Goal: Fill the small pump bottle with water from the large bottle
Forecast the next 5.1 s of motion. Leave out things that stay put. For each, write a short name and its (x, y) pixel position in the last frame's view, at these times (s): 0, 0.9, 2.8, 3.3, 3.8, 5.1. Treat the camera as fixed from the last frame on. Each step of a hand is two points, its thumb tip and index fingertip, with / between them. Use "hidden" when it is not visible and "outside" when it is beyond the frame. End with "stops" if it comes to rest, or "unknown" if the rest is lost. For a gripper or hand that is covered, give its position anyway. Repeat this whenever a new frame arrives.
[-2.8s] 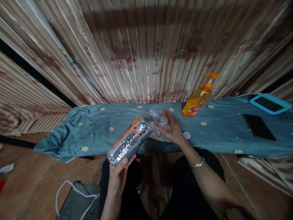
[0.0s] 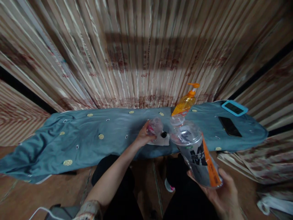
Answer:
large clear bottle with orange and silver label: (197, 153) (195, 149) (209, 150) (209, 151) (209, 151) hidden
right hand: (218, 166)/(200, 158) (215, 160)/(207, 156) (239, 166)/(232, 151) unknown

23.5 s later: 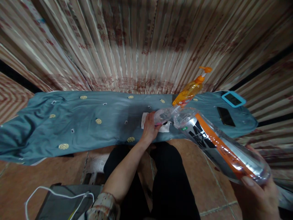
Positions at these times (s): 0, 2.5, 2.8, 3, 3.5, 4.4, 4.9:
right hand: (237, 171)/(249, 147) (235, 174)/(244, 153) (236, 176)/(247, 153) (236, 176)/(249, 153) (236, 176)/(252, 152) (239, 177)/(261, 154) (240, 176)/(261, 153)

